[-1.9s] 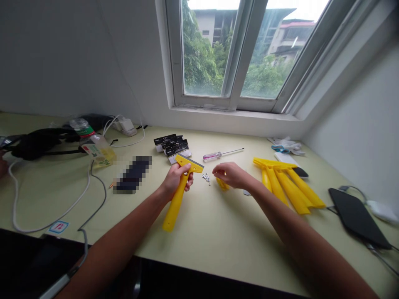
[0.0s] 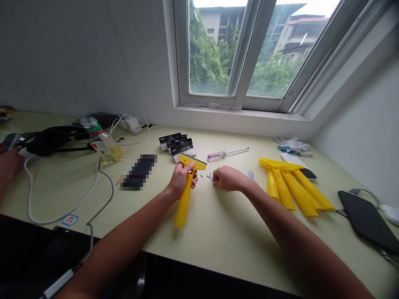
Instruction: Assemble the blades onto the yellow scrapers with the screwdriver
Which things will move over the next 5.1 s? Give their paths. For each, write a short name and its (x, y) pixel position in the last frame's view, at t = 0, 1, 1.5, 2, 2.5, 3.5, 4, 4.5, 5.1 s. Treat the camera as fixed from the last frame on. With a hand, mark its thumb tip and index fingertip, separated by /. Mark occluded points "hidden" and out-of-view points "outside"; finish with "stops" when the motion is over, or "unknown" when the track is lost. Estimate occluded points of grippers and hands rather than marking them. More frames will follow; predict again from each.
yellow scraper with blade: (186, 189) (195, 206) (194, 205) (215, 180) (210, 175) (189, 185) (187, 184) (181, 178) (186, 183)
screwdriver with clear purple handle: (225, 154) (225, 154) (225, 154) (225, 154) (231, 152) (282, 142) (261, 149) (236, 148) (226, 157)
left hand: (197, 162)/(193, 167) (218, 183)/(212, 186) (217, 184)/(212, 187) (209, 188)/(216, 179) (205, 182)/(211, 172) (198, 163)/(196, 157) (198, 163)/(194, 157) (188, 157)/(183, 153) (196, 161)/(191, 158)
right hand: (218, 184)/(217, 187) (210, 177)/(211, 173) (208, 177)/(208, 174) (211, 170)/(212, 170) (218, 158)/(208, 153) (299, 134)/(336, 116) (268, 145)/(284, 140) (242, 150)/(245, 149) (204, 177)/(200, 176)

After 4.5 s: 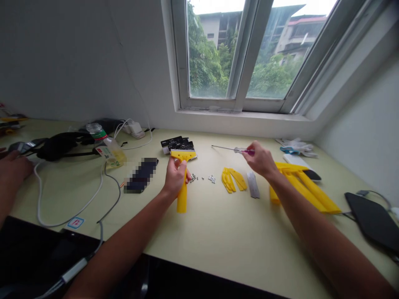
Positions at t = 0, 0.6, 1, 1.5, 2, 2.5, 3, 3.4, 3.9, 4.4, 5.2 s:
yellow scraper with blade: (183, 180) (187, 184) (189, 186) (193, 190) stops
screwdriver with clear purple handle: (237, 149) (227, 159) (227, 159) (227, 159) (227, 159) (228, 158) (278, 141) (262, 147) (260, 150) (264, 147) (250, 152)
left hand: (189, 159)/(184, 156) (197, 163)/(192, 159) (198, 165)/(194, 160) (205, 171)/(202, 165) (205, 172)/(204, 165) (202, 169)/(198, 162) (203, 170)/(199, 164) stops
right hand: (243, 151)/(247, 150) (205, 178)/(201, 178) (206, 177)/(203, 181) (210, 167)/(209, 168) (211, 167)/(212, 163) (236, 164)/(240, 165) (313, 124)/(308, 124) (292, 132)/(292, 130) (283, 145)/(289, 138) (288, 131)/(295, 131) (265, 152)/(262, 129)

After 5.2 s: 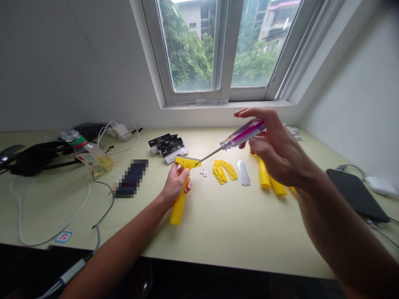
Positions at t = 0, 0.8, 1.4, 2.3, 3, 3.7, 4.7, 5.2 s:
yellow scraper with blade: (182, 190) (180, 188) (180, 189) (179, 187) (178, 186) (175, 183) (179, 184) (180, 186)
screwdriver with clear purple handle: (229, 143) (228, 141) (229, 143) (225, 146) (222, 146) (225, 137) (217, 145) (217, 145)
left hand: (193, 168)/(189, 163) (188, 166)/(185, 161) (189, 166)/(185, 161) (188, 166)/(184, 160) (186, 164)/(181, 159) (181, 159)/(176, 156) (183, 163)/(181, 159) (185, 164)/(184, 161)
right hand: (244, 141)/(239, 117) (243, 136)/(241, 111) (244, 135)/(241, 117) (239, 141)/(236, 121) (236, 146)/(233, 124) (233, 140)/(228, 138) (202, 169)/(203, 173) (202, 170)/(202, 174)

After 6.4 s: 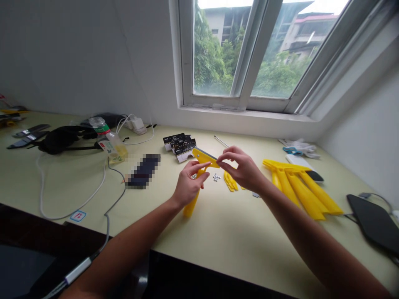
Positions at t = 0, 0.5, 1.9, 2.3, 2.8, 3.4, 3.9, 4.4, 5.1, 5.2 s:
yellow scraper with blade: (197, 183) (199, 182) (196, 185) (196, 185) (195, 184) (191, 170) (192, 182) (201, 189) stops
left hand: (211, 173)/(212, 163) (213, 176)/(213, 170) (211, 175)/(209, 169) (210, 173)/(207, 167) (210, 172)/(208, 168) (199, 163)/(203, 155) (204, 162)/(203, 156) (209, 170)/(210, 163) (211, 172)/(211, 166) (213, 174)/(211, 167)
right hand: (219, 163)/(218, 163) (217, 166)/(216, 168) (216, 171)/(212, 170) (216, 171)/(210, 169) (218, 165)/(213, 162) (210, 174)/(205, 175) (208, 169)/(207, 172) (218, 164)/(217, 166) (215, 166)/(219, 165) (215, 166)/(219, 164)

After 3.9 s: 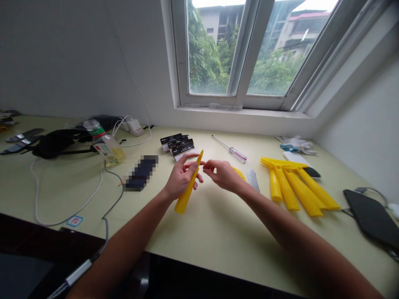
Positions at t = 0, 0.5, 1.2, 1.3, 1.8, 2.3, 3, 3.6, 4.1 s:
yellow scraper with blade: (190, 183) (198, 189) (197, 189) (198, 190) (198, 191) (195, 189) (195, 189) (194, 188) (192, 187)
screwdriver with clear purple handle: (231, 149) (231, 149) (231, 149) (231, 149) (231, 149) (232, 150) (283, 148) (265, 149) (253, 171)
left hand: (201, 162)/(200, 156) (206, 170)/(207, 163) (208, 172)/(208, 166) (210, 174)/(208, 166) (209, 171)/(206, 168) (206, 169)/(203, 165) stops
right hand: (206, 169)/(205, 172) (215, 164)/(214, 165) (212, 165)/(216, 165) (212, 166)/(216, 164) (214, 165)/(215, 166) (241, 160)/(241, 159) (336, 134)/(329, 129) (301, 140)/(301, 134) (259, 184)/(271, 167)

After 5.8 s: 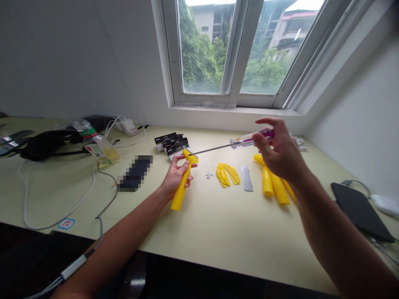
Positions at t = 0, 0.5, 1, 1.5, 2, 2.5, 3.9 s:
screwdriver with clear purple handle: (237, 143) (237, 142) (235, 143) (234, 143) (233, 144) (233, 146) (217, 142)
right hand: (251, 141)/(255, 118) (251, 142)/(255, 121) (250, 140)/(257, 118) (249, 141)/(253, 119) (248, 145)/(251, 124) (246, 143)/(250, 129) (215, 146)/(216, 144)

